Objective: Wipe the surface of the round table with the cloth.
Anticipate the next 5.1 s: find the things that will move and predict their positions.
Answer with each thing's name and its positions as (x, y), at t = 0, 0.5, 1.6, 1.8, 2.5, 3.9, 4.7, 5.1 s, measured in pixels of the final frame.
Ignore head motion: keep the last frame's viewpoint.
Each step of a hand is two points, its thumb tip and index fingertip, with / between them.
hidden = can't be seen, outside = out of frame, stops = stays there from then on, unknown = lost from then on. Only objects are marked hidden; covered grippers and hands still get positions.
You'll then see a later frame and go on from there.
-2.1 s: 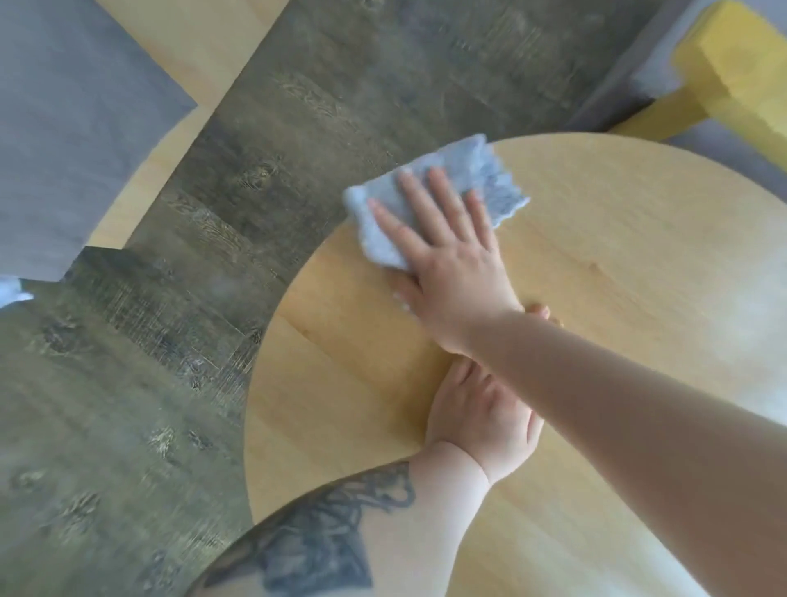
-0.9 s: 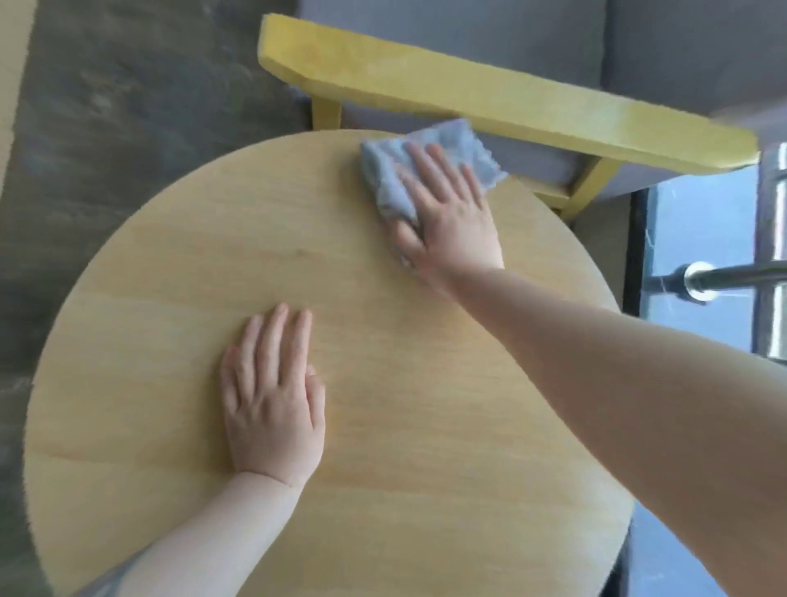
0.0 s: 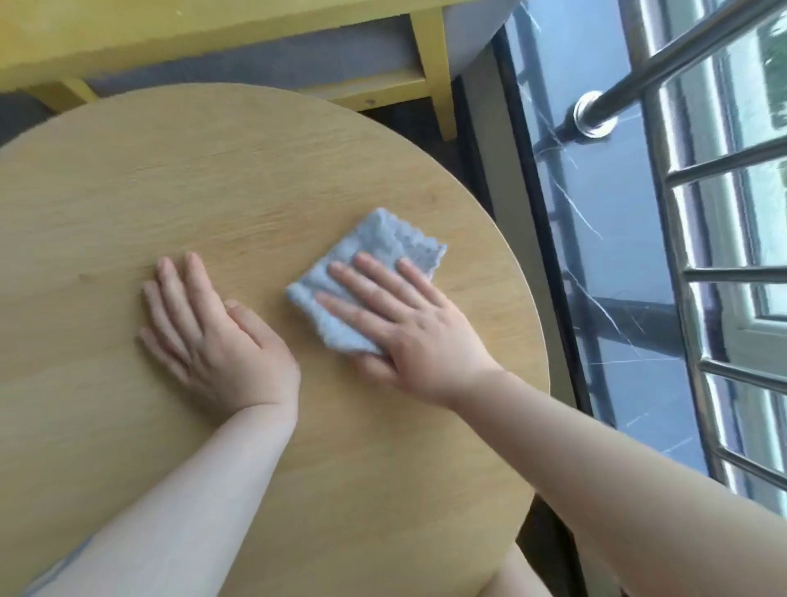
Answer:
light blue-gray cloth: (366, 277) (503, 371) (348, 525) (510, 468) (420, 588) outside (513, 368) (416, 273)
left hand: (226, 307)/(181, 260) (302, 342)/(288, 282) (283, 572)/(278, 508) (283, 573)/(274, 516) outside/(205, 580) (128, 595)/(77, 558) (299, 478)/(244, 452) (319, 465)/(253, 438)
right hand: (360, 345)/(330, 282) (437, 396)/(480, 333) (367, 586)/(317, 546) (450, 493)/(488, 442) outside/(378, 569) outside (466, 404)/(499, 347) (366, 343)/(360, 276)

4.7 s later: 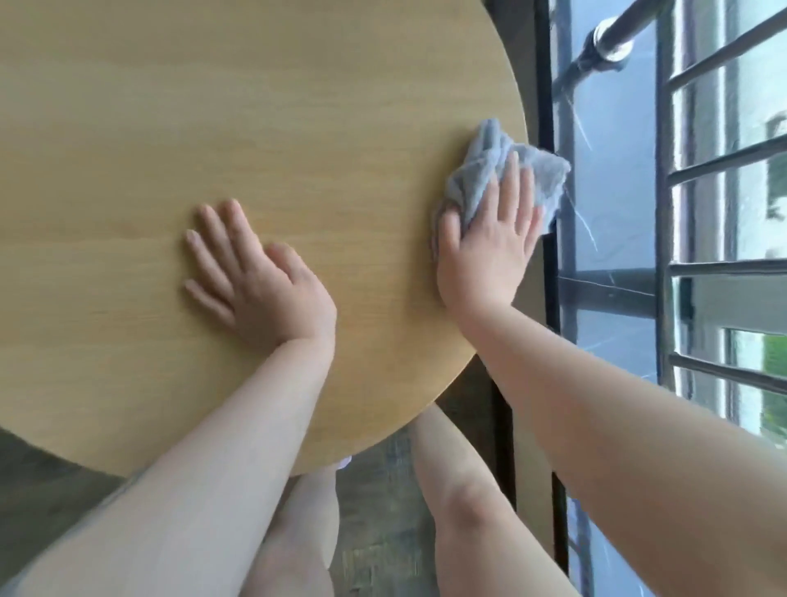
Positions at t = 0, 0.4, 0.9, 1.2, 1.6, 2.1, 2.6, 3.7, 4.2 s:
light blue-gray cloth: (502, 182) (429, 60) (278, 196) (182, 279) (85, 192) outside outside (401, 247) (506, 228)
left hand: (273, 249)/(225, 207) (297, 227)/(238, 189) (180, 292)/(129, 282) (100, 341)/(39, 339) (55, 335)/(5, 327) (80, 333)/(40, 335) (56, 336)/outside (292, 186)/(265, 126) (326, 214)/(319, 162)
right hand: (450, 214)/(491, 166) (367, 124)/(376, 58) (308, 256)/(261, 224) (240, 337)/(172, 314) (115, 265)/(80, 223) outside (19, 140)/outside (336, 274)/(374, 250) (491, 264)/(497, 218)

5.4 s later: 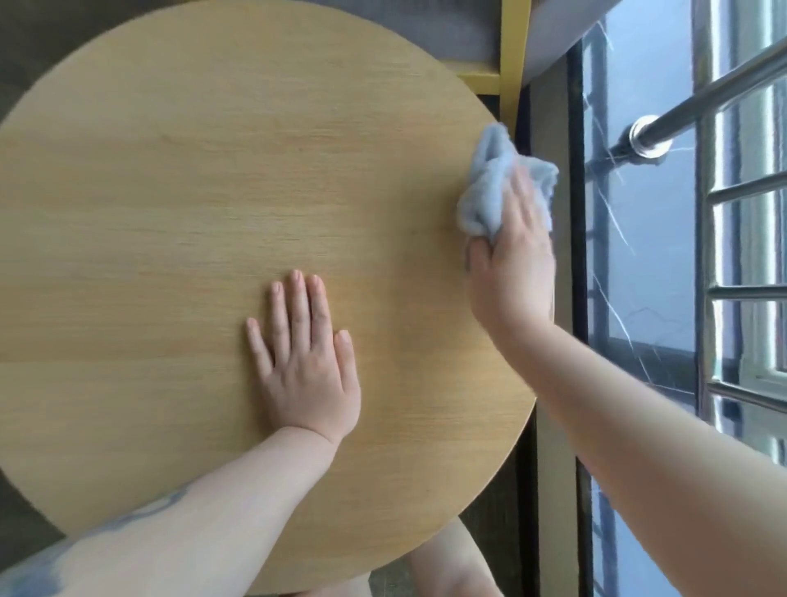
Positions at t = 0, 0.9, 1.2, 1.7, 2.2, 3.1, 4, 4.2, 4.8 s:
light blue-gray cloth: (507, 187) (352, 238) (360, 167) (373, 61) outside (414, 134) (416, 216) (498, 281) (380, 272)
left hand: (335, 331)/(307, 280) (296, 261)/(270, 200) (297, 256)/(268, 200) (297, 255)/(271, 200) (299, 254)/(273, 202) (295, 254)/(262, 202) (296, 257)/(263, 199) (296, 257)/(263, 199) (291, 255)/(265, 192)
right hand: (482, 237)/(502, 174) (368, 288)/(327, 242) (375, 223)/(336, 161) (379, 121)/(353, 61) (332, 52)/outside (408, 179)/(399, 122) (370, 259)/(396, 197) (444, 311)/(486, 262) (321, 311)/(354, 258)

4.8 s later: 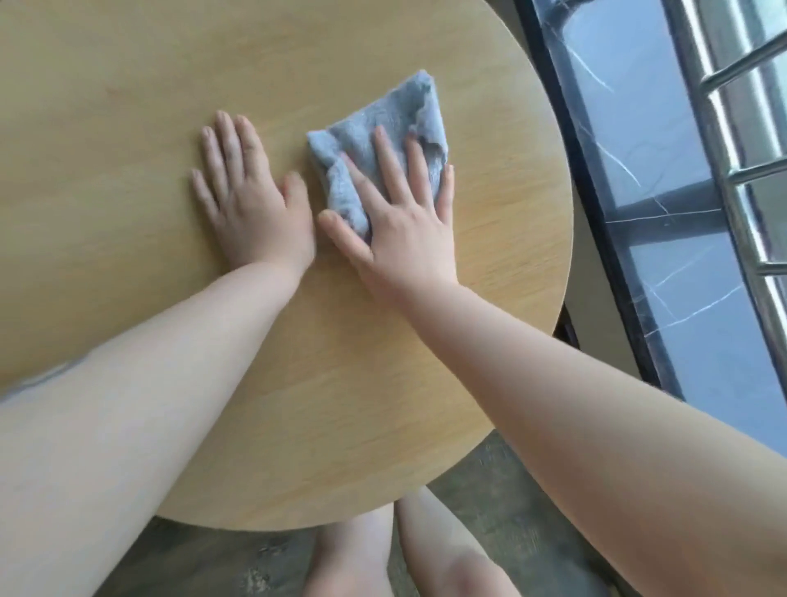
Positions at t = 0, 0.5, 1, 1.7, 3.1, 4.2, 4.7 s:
light blue-gray cloth: (381, 148) (483, 250) (515, 295) (478, 390) (401, 403) (364, 417) (239, 367)
left hand: (283, 174)/(233, 114) (323, 301)/(296, 245) (322, 301)/(297, 243) (223, 393)/(218, 335) (226, 390)/(217, 330) (158, 359)/(171, 304) (119, 286)/(138, 228)
right hand: (335, 208)/(349, 147) (462, 321)/(464, 255) (480, 356)/(491, 299) (436, 442)/(457, 389) (344, 419)/(357, 373) (325, 451)/(328, 397) (181, 373)/(221, 319)

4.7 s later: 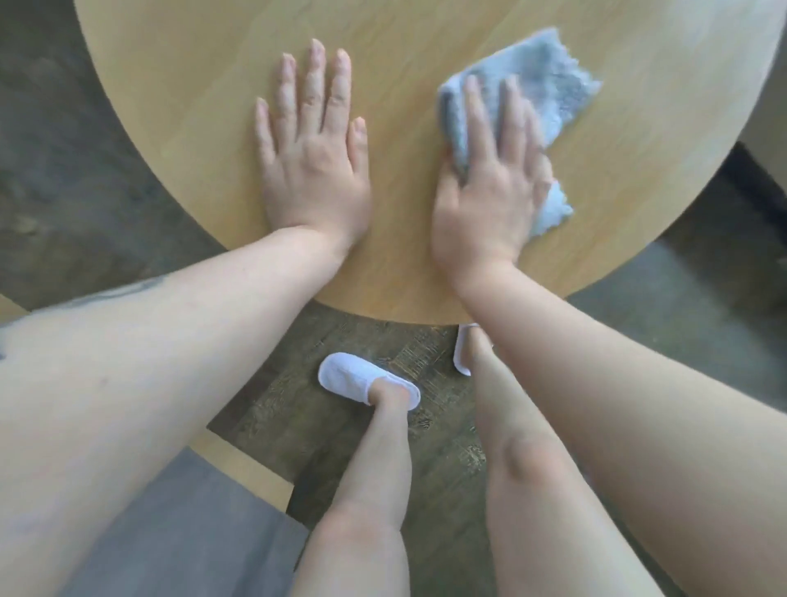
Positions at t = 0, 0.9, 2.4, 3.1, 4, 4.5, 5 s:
light blue-gray cloth: (514, 117) (544, 180) (437, 234) (160, 159) (242, 25) (363, 35) outside
left hand: (347, 119)/(331, 50) (357, 88)/(373, 19) (276, 18)/outside (251, 49)/(301, 3) outside outside outside
right hand: (449, 170)/(466, 86) (479, 218)/(509, 157) (367, 258)/(398, 208) (153, 183)/(129, 144) (195, 79)/outside (298, 62)/(347, 12) outside

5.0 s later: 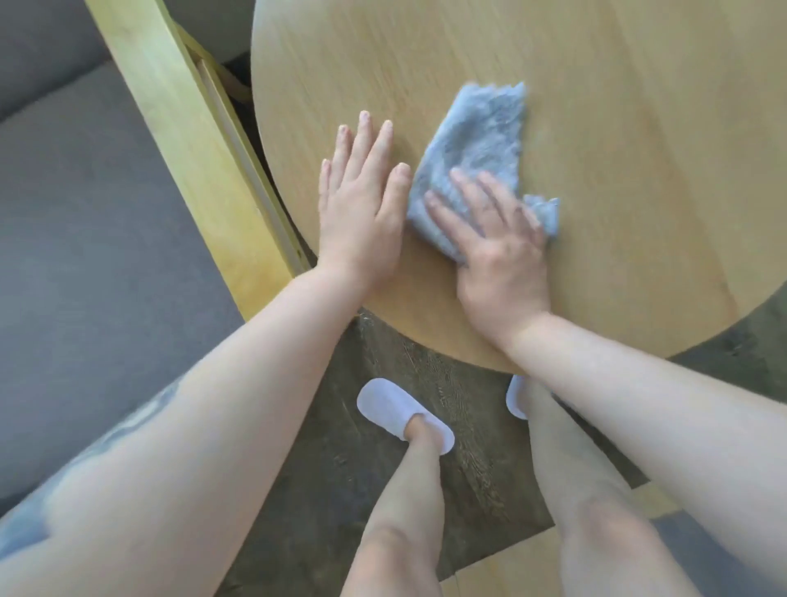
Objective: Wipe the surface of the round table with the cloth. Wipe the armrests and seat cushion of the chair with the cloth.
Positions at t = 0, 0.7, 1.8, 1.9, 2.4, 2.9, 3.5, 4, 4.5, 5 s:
light blue-gray cloth: (477, 170) (365, 66) outside outside outside outside (659, 93) (536, 156) (255, 298) (233, 208)
left hand: (399, 162)/(386, 119) (388, 249)/(326, 267) (371, 73)/(304, 56) (380, 63)/(314, 29) (397, 60)/(362, 19) (406, 64)/(369, 25) (582, 152)/(546, 103) (487, 237)/(467, 164) (214, 476)/(218, 398) (89, 278)/(114, 214)
right hand: (462, 247)/(429, 203) (384, 148)/(337, 128) outside outside outside outside (691, 128)/(634, 106) (515, 245)/(493, 187) (279, 376)/(234, 328) (260, 288)/(214, 246)

